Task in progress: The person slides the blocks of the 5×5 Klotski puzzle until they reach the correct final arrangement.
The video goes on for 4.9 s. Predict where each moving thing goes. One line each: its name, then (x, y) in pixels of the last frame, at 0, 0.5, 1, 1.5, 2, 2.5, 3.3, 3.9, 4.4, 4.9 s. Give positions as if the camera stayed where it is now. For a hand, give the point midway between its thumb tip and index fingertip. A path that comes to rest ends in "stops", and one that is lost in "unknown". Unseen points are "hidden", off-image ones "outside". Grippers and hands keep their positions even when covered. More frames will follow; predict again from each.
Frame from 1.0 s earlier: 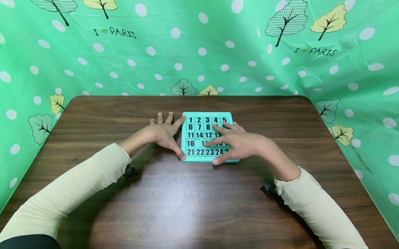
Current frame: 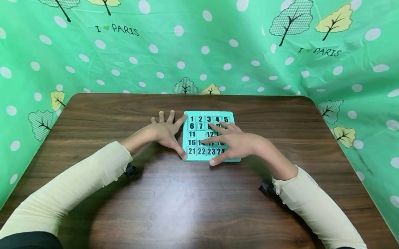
number 11 puzzle tile: (193, 134) (193, 134) (193, 134) (193, 134) (193, 134) (193, 134) (193, 134) (193, 134) (192, 135) (192, 143)
number 12 puzzle tile: (210, 134) (210, 134) (210, 134) (210, 134) (210, 134) (210, 134) (210, 134) (210, 134) (210, 134) (200, 135)
number 13 puzzle tile: (219, 134) (219, 135) (211, 134) (206, 135) stops
number 14 puzzle tile: (201, 142) (202, 143) (202, 143) (202, 143) (202, 143) (202, 143) (211, 143) stops
number 16 puzzle tile: (192, 142) (192, 142) (192, 142) (192, 142) (192, 142) (192, 142) (192, 142) (201, 143) stops
number 17 puzzle tile: (211, 143) (211, 143) (211, 143) (211, 143) (211, 143) (220, 143) stops
number 18 puzzle tile: (221, 143) (221, 143) (221, 143) (220, 143) (220, 135) stops
right hand: (213, 152) (231, 145) (220, 146) (230, 152) (222, 148) (227, 151) (219, 152) (210, 154) (202, 146) (209, 149)

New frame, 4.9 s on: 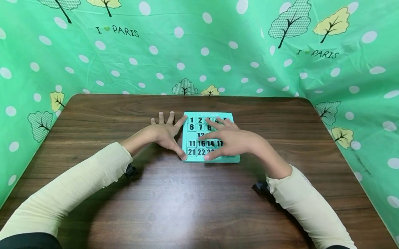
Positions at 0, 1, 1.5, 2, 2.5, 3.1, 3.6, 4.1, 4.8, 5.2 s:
number 12 puzzle tile: (201, 136) (192, 135) (192, 135) (192, 135) (192, 135) (192, 135) (192, 135) (192, 135) (192, 135) (201, 136)
number 14 puzzle tile: (211, 144) (210, 143) (210, 135) (210, 136) (210, 136) (210, 136) (219, 135) hidden hidden hidden
number 17 puzzle tile: (220, 144) (220, 144) (220, 144) (212, 144) stops
number 18 puzzle tile: (219, 135) (219, 135) (219, 135) (219, 135) (221, 140) (222, 144) stops
right hand: (209, 150) (222, 152) (222, 149) (222, 154) (226, 149) (216, 146) (226, 144) (212, 146) (202, 147) (209, 149)

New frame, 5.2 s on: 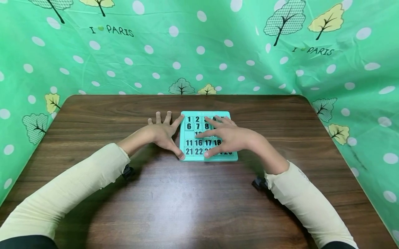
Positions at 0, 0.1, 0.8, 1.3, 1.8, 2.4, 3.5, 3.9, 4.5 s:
number 11 puzzle tile: (190, 142) (189, 142) (189, 134) stops
number 16 puzzle tile: (198, 142) (198, 142) (198, 142) (189, 142) stops
number 17 puzzle tile: (208, 142) (208, 142) (208, 142) (208, 142) (208, 143) (198, 143) stops
number 19 puzzle tile: (227, 143) (227, 143) (227, 143) (227, 143) (227, 143) (227, 143) (227, 143) (219, 142) (217, 142)
right hand: (206, 148) (203, 152) (205, 149) (203, 153) (217, 152) (216, 153) (232, 153) (232, 154) unknown

